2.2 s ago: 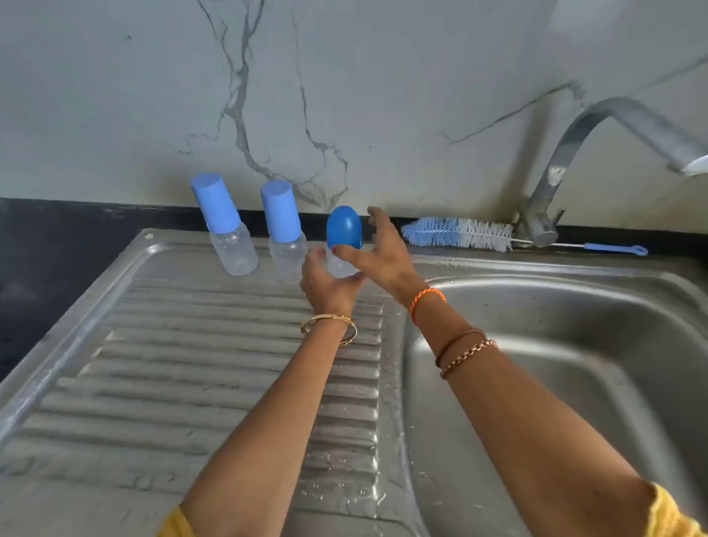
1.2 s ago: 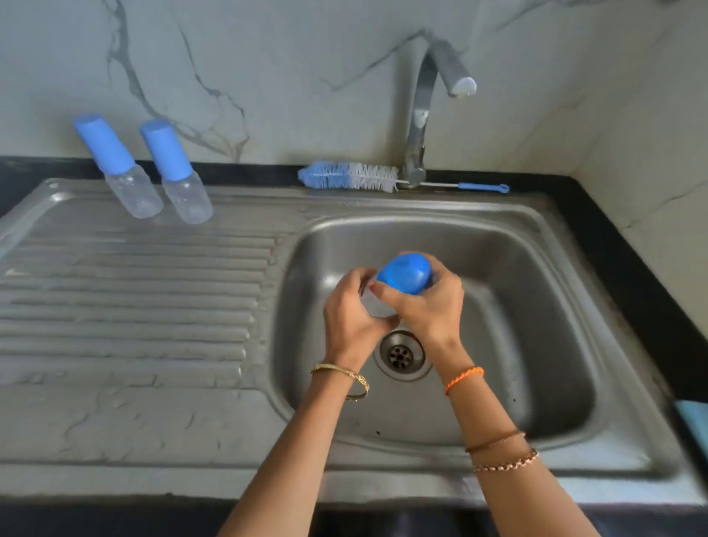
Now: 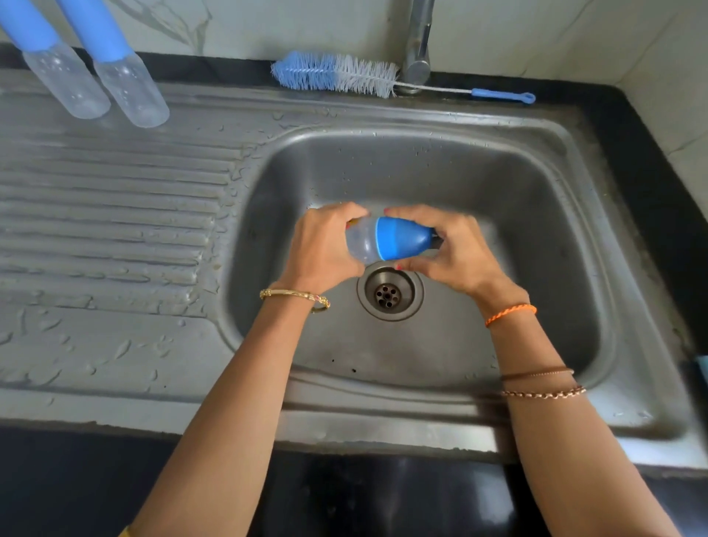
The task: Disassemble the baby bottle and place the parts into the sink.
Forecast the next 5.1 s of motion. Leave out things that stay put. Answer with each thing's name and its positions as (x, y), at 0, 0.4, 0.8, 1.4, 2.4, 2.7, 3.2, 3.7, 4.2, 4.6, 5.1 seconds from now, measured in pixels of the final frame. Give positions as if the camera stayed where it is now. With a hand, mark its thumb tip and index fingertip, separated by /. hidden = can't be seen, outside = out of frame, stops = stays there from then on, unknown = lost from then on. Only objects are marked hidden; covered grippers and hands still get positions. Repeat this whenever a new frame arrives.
small clear baby bottle body with cartoon print: (356, 240) (377, 228) (363, 237) (362, 234) (360, 244) (373, 252) (378, 231) (360, 241) (359, 231) (341, 225) (348, 267)
blue dome-shaped bottle cap: (404, 238) (412, 248) (397, 244) (388, 250) (386, 289) stops
blue bottle screw ring: hidden hidden hidden hidden (389, 245) (407, 255) (420, 241) (398, 244) (401, 236) (417, 233) (412, 335)
clear silicone bottle nipple: hidden hidden hidden hidden (413, 246) hidden hidden hidden (420, 232) (438, 238) (427, 342)
left hand: (357, 265)/(363, 221) (368, 229)/(387, 211) (357, 251)/(369, 209) (341, 251)/(366, 221) (361, 261)/(369, 220) (364, 267)/(380, 229) (391, 214)/(383, 208) (350, 188)/(354, 228) (354, 180)/(358, 207) (331, 182)/(332, 207) (358, 282)/(348, 248)
right hand: (390, 268)/(385, 215) (377, 254)/(391, 258) (386, 256)/(386, 214) (364, 272)/(378, 264) (411, 313)/(418, 262) (378, 279)/(384, 248) (394, 275)/(409, 264) (404, 252)/(396, 218) (392, 237)/(397, 233) (405, 258)/(401, 205) (407, 338)/(425, 325)

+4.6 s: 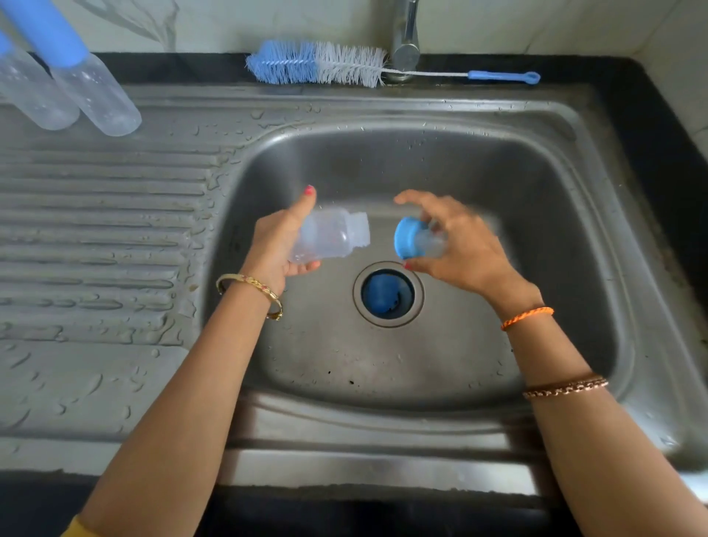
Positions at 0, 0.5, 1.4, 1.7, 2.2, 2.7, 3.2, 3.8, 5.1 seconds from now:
small clear baby bottle body with cartoon print: (325, 235) (339, 275) (327, 341) (334, 342) stops
blue bottle screw ring: (410, 238) (411, 343) (406, 349) (407, 291) (409, 217) (421, 208) (402, 202) stops
clear silicone bottle nipple: (434, 242) (427, 351) (421, 359) (416, 308) (408, 223) (420, 221) (412, 206) (407, 210) hidden
left hand: (314, 187)/(317, 214) (351, 291)/(340, 254) (328, 338)/(328, 292) (380, 281)/(378, 259) (395, 193)/(404, 203) (424, 205)/(429, 193) (409, 197)/(414, 187) (385, 187)/(405, 176) (379, 202)/(389, 185)
right hand: (399, 265)/(392, 208) (406, 347)/(425, 332) (412, 351)/(408, 334) (414, 275)/(419, 291) (410, 211)/(397, 213) (409, 208)/(412, 202) (411, 201)/(390, 189) (402, 202)/(395, 187) (404, 196)/(393, 179)

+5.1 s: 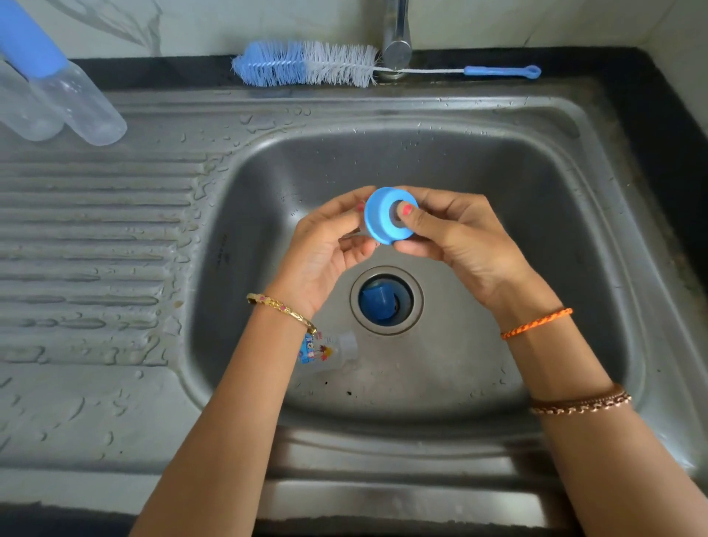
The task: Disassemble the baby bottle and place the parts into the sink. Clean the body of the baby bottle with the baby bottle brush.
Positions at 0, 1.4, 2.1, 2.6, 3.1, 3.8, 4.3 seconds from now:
small clear baby bottle body with cartoon print: (325, 352) (325, 352) (325, 352) hidden hidden (339, 350) (346, 348)
blue bottle screw ring: (392, 215) (392, 361) stops
left hand: (370, 210)/(381, 191) (335, 319)/(310, 287) (348, 270)/(344, 257) (344, 301)/(351, 290) (346, 319)/(353, 289) (336, 356)/(339, 309) (347, 357)/(353, 319)
right hand: (395, 204)/(383, 187) (383, 321)/(376, 296) (404, 323)/(398, 281) (388, 341)/(389, 302) (427, 255)/(436, 188) (474, 89)/(484, 54) (516, 96)/(499, 80)

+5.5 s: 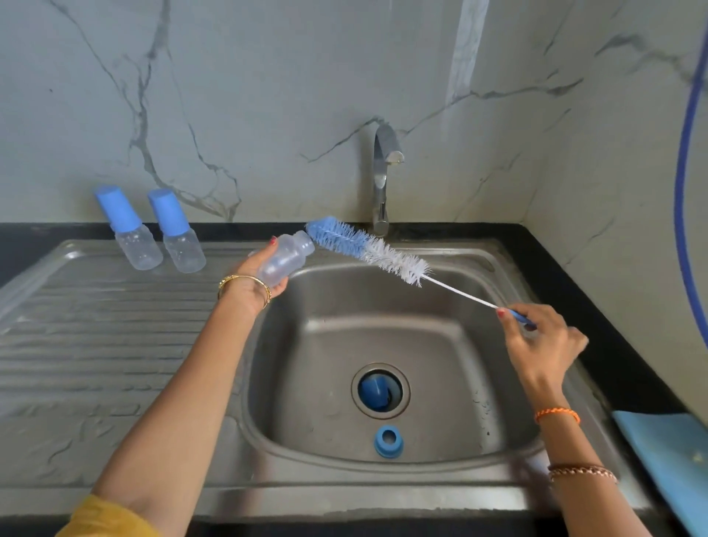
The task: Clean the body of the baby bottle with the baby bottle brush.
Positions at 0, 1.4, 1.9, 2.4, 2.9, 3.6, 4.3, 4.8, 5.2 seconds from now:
small clear baby bottle body with cartoon print: (283, 259) (277, 286) (260, 306) (252, 306) (260, 308) (256, 306) (262, 306) stops
blue and white bottle brush: (395, 260) (345, 311) (327, 331) (315, 332) (322, 338) (320, 331) (335, 326) (321, 340) (329, 328)
left hand: (277, 240)/(274, 247) (269, 269)/(273, 270) (253, 295)/(257, 290) (236, 297)/(252, 290) (254, 297)/(254, 292) (243, 296)/(253, 292) (254, 294)/(261, 292) stops
right hand: (503, 306)/(503, 310) (453, 344)/(462, 343) (422, 385)/(434, 385) (418, 376)/(422, 389) (418, 386)/(418, 410) (417, 380)/(432, 380) (434, 364)/(448, 361) (416, 375)/(430, 408) (436, 345)/(447, 365)

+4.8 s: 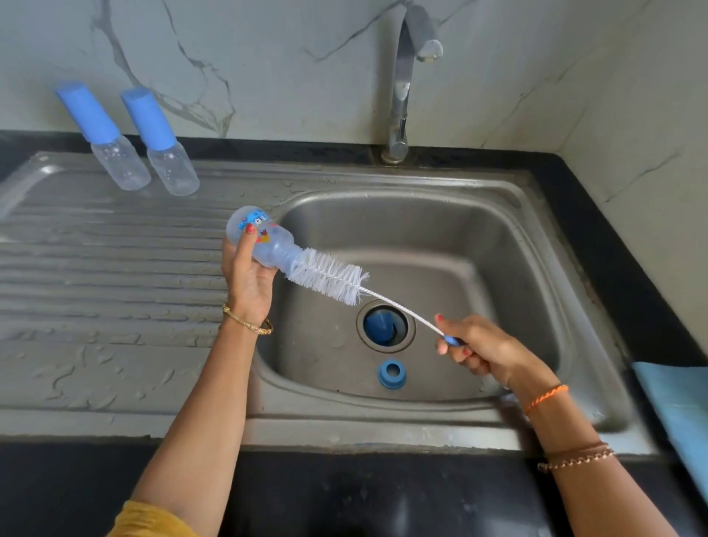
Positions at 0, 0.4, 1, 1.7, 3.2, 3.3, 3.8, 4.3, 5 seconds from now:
small clear baby bottle body with cartoon print: (263, 239) (267, 240) (250, 194) (256, 211) (325, 232) (333, 231) (306, 231) (304, 232) (307, 240)
blue and white bottle brush: (330, 277) (339, 264) (339, 240) (373, 236) (329, 193) (327, 183) (350, 210) (343, 219) (341, 226)
left hand: (256, 223)/(260, 217) (256, 225)/(262, 221) (244, 179)/(234, 175) (239, 186)/(245, 204) (324, 229)/(307, 221) (335, 229)/(318, 218) (317, 234)/(296, 216) (293, 224)/(282, 221) (284, 225)/(288, 227)
right hand: (430, 317)/(441, 350) (456, 287)/(464, 308) (432, 299)/(455, 323) (475, 287)/(480, 307) (401, 304)/(379, 296) (399, 294)/(376, 285) (423, 309)/(399, 304) (414, 318)/(392, 309) (415, 324)/(394, 309)

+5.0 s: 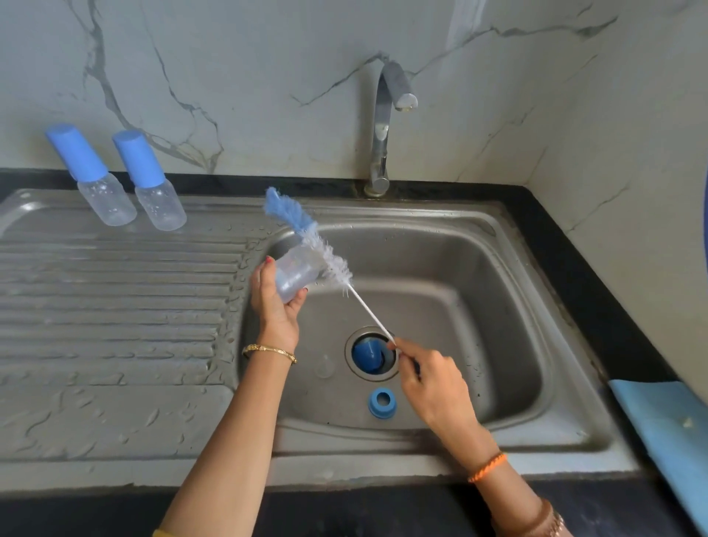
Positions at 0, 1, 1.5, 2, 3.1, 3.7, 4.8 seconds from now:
small clear baby bottle body with cartoon print: (295, 271) (298, 268) (301, 272) (303, 269) (307, 278) (310, 272) (311, 284)
blue and white bottle brush: (329, 258) (331, 251) (338, 243) (340, 249) (332, 261) (326, 264) (327, 272)
left hand: (273, 258)/(276, 259) (299, 260)/(290, 261) (298, 256)/(296, 259) (315, 268)/(304, 263) (314, 267)/(311, 264) (289, 257)/(308, 264) (298, 269)/(314, 278)
right hand: (403, 351)/(382, 337) (409, 339)/(388, 329) (414, 334)/(391, 327) (414, 335)/(392, 330) (417, 345)/(393, 334) (404, 353)/(384, 342) (418, 351)/(396, 339)

